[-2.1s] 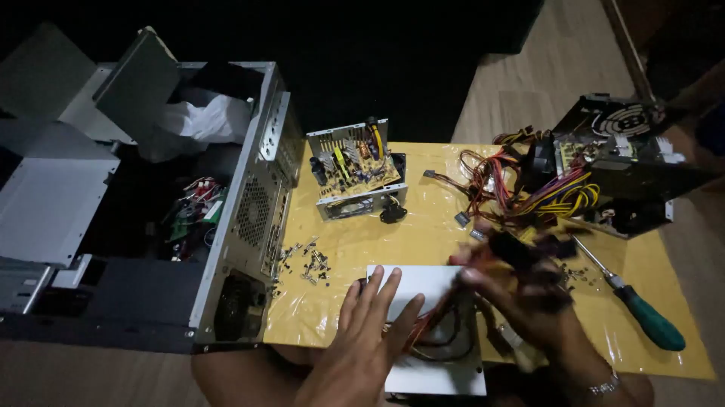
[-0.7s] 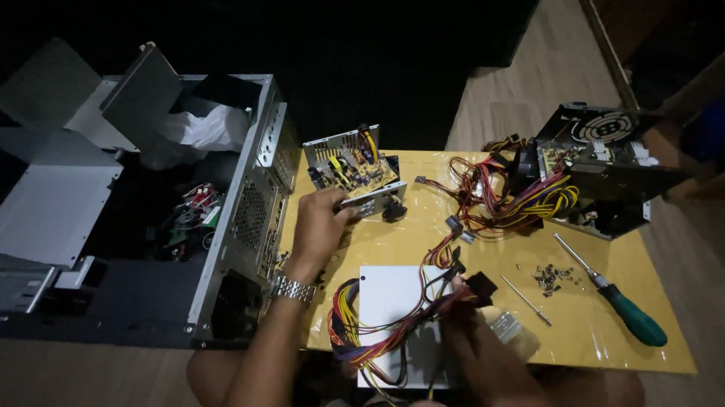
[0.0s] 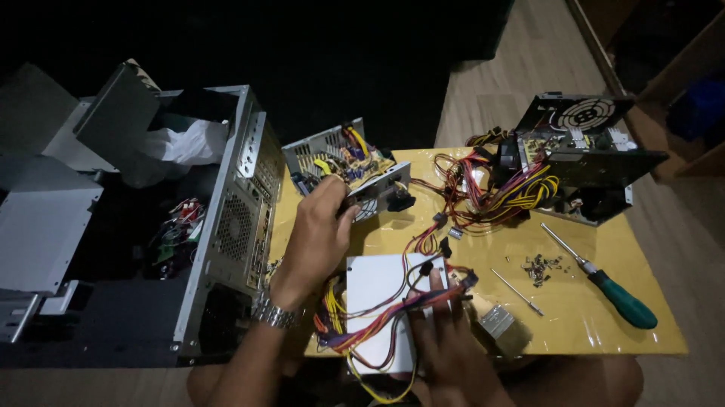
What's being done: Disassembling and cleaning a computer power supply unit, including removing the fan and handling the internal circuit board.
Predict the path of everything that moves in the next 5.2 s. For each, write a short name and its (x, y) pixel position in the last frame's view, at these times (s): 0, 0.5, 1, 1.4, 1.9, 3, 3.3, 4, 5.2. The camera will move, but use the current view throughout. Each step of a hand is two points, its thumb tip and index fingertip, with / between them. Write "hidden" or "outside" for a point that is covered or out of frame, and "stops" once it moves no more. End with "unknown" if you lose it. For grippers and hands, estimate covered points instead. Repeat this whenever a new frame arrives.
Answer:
closed light-grey power supply: (391, 311) (378, 273) (381, 172) (356, 184) (352, 180) (348, 181) (360, 177) (365, 180) (363, 182)
open power supply with circuit board: (346, 172) (334, 158) (327, 234) (375, 311) (372, 322) (385, 316) stops
small black cooling fan: hidden hidden hidden (438, 289) (423, 301) (434, 298) stops
bundle of multicoloured power cables: hidden hidden (363, 161) (376, 210) (369, 202) (447, 184) (464, 177) (504, 208) (479, 254)
left hand: (355, 207)/(347, 210) (349, 220)/(345, 212) (349, 324)/(349, 320) (395, 385)/(399, 386) (391, 387)/(391, 388) (366, 299)/(354, 300) (354, 243)/(358, 166) (298, 139)/(301, 158) (345, 205)/(372, 139)
right hand: (419, 335)/(409, 297) (396, 309)/(400, 233) (387, 207)/(380, 196) (398, 223)/(384, 173) (402, 183)/(398, 177) (463, 204)/(467, 197) (475, 205)/(484, 174) (517, 210)/(545, 186) (468, 277)/(494, 279)

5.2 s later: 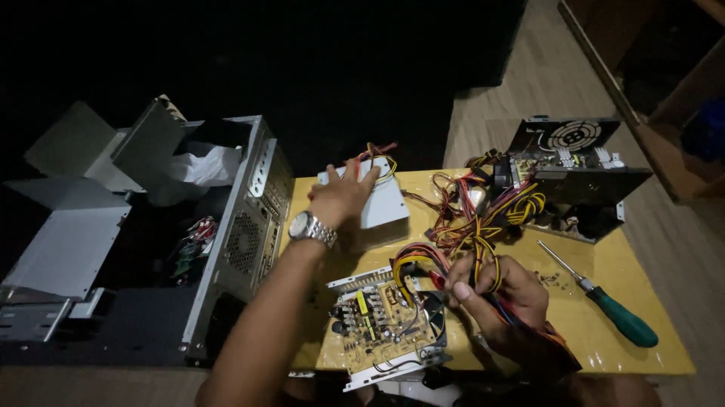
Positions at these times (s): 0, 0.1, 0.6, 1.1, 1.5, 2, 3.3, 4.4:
closed light-grey power supply: (368, 203) (358, 197) (358, 202) (350, 212) (347, 213) (340, 195) (340, 208) (340, 208)
small black cooling fan: (432, 317) (432, 317) (432, 317) (432, 317) (432, 317) (432, 317) (432, 317) (474, 319)
bundle of multicoloured power cables: (470, 271) (473, 272) (473, 274) (469, 277) (469, 281) (463, 280) (452, 215) (439, 228)
left hand: (352, 225)/(378, 164) (324, 211)/(378, 164) (405, 207)/(369, 165) (359, 225)/(358, 200) (386, 158)/(384, 151) (391, 183)/(394, 189) (367, 321)/(355, 297) (394, 349)/(385, 299)
right hand: (460, 294)/(484, 295) (463, 292)/(486, 295) (461, 290)/(484, 297) (455, 292)/(479, 300) (454, 304)/(471, 317) (446, 301)/(466, 309) (439, 241)/(456, 198) (494, 336)/(499, 315)

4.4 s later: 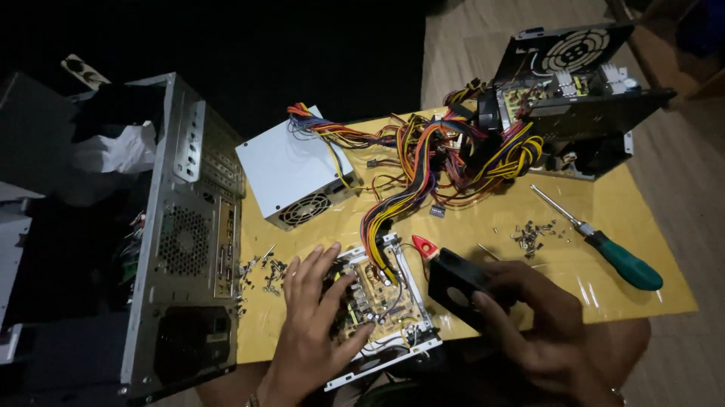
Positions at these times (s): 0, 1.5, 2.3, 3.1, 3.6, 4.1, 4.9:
open power supply with circuit board: (372, 311) (345, 306) (340, 307) (333, 308) (351, 305) (366, 297) (366, 285)
small black cooling fan: (459, 288) (449, 256) (449, 256) (429, 254) (433, 264) (431, 252) (436, 230)
left hand: (373, 326)/(357, 276) (332, 342)/(307, 310) (331, 331)/(306, 295) (317, 332)/(297, 300) (368, 381)/(359, 346) (340, 322)/(326, 293) (367, 319)/(342, 277)
right hand: (482, 305)/(486, 280) (400, 303)/(396, 270) (394, 290)/(398, 276) (434, 323)/(421, 269) (429, 273)/(440, 234) (452, 309)/(445, 300) (441, 269)/(446, 248)

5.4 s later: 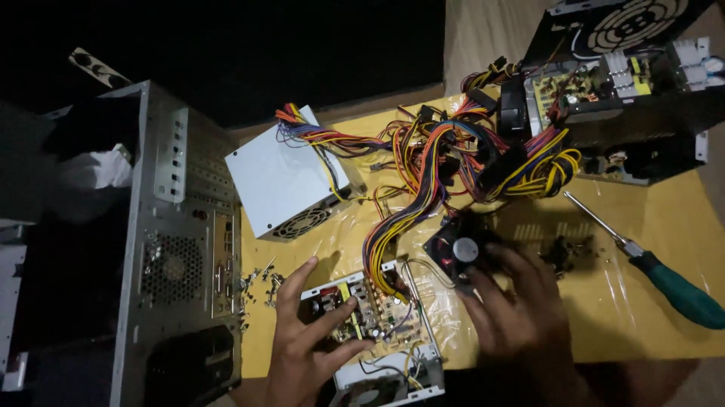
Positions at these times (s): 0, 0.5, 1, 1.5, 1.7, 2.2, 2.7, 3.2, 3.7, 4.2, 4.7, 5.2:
open power supply with circuit board: (368, 328) (364, 354) (312, 384) (312, 384) (312, 384) (312, 384) (312, 384) (321, 398) (376, 334) (348, 343) (360, 333) (352, 332)
small black cooling fan: (464, 250) (462, 250) (486, 250) (487, 242) (488, 241) (487, 237) (490, 243) (478, 241) stops
paintbrush with red-tipped wooden handle: hidden (504, 327) (500, 314) (489, 331) (489, 331) (510, 317) (567, 350) (526, 383) (428, 350) (419, 352) (419, 339) (414, 339)
left hand: (375, 349)/(358, 306) outside/(350, 358) (421, 294)/(438, 266) (435, 274)/(462, 254) (441, 275)/(459, 266) (444, 278)/(461, 262) (468, 307)/(474, 297) (361, 390)/(357, 349) (340, 386)/(358, 333) (329, 388)/(330, 332) (360, 396)/(337, 324) (372, 398)/(334, 321)
right hand: (466, 290)/(472, 267) (528, 339)/(534, 329) (532, 338)/(519, 288) (485, 345)/(493, 309) (487, 356)/(481, 338) (522, 357)/(512, 341) (537, 342)/(566, 347) (483, 372)/(489, 338) (424, 372)/(420, 363) (414, 366)/(412, 361) (396, 342)/(411, 343) (385, 337)/(422, 355)

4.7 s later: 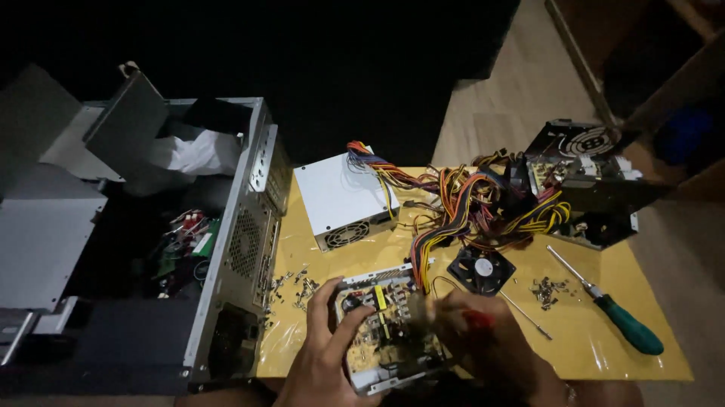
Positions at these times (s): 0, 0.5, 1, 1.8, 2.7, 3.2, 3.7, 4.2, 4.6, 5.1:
open power supply with circuit board: (387, 328) (381, 326) (381, 329) (384, 329) (379, 327) (379, 332) (381, 332) (376, 331) (374, 324) (374, 318)
paintbrush with red-tipped wooden handle: (451, 317) (447, 316) (444, 326) (444, 364) (421, 338) (448, 345) (450, 324) (440, 346) (442, 357) (465, 352)
left hand: (382, 388)/(373, 314) (395, 387)/(371, 311) (386, 359)/(378, 327) (405, 388)/(385, 331) outside/(367, 313) (370, 356)/(351, 311) (368, 341)/(346, 300) (369, 346)/(349, 306) (369, 354)/(345, 317) (360, 341)/(337, 303)
right hand: (429, 323)/(442, 323) (422, 317)/(452, 331) (436, 355)/(443, 338) (429, 387)/(435, 365) (405, 350)/(415, 338) (422, 345)/(426, 335) (437, 330)/(438, 313) (406, 329)/(422, 334) (422, 359)/(430, 351) (454, 362)/(454, 346)

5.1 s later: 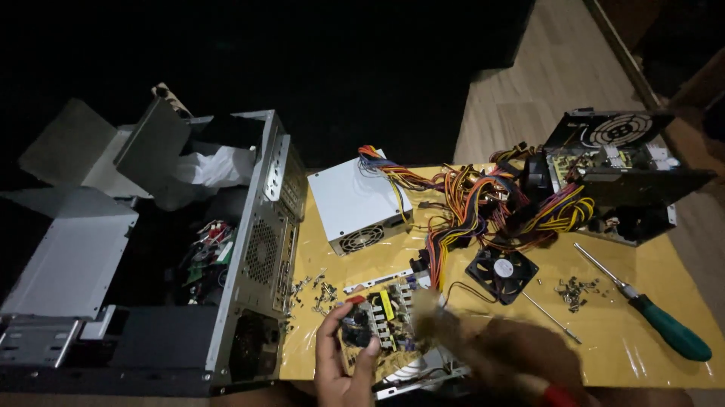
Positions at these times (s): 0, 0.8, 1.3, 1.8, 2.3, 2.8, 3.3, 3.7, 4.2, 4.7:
paintbrush with red-tipped wooden handle: (487, 356) (466, 340) (540, 349) (513, 316) (468, 367) (462, 369) (423, 383) (431, 377) (443, 370) (441, 368)
left hand: (377, 346)/(353, 308) (385, 360)/(359, 336) (358, 341)/(331, 313) (355, 340)/(336, 307) (359, 335)/(339, 295) (364, 337)/(340, 297) (362, 336)/(338, 299) (365, 344)/(337, 304) (378, 349)/(343, 316) (385, 354)/(351, 323)
right hand: (476, 366)/(475, 349) (453, 332)/(468, 340) (520, 332)/(528, 327) (481, 314)/(490, 325) (462, 393)/(484, 384) (466, 385)/(464, 368) outside/(441, 393) (449, 399)/(431, 378) (439, 391)/(442, 371) (439, 392)/(446, 380)

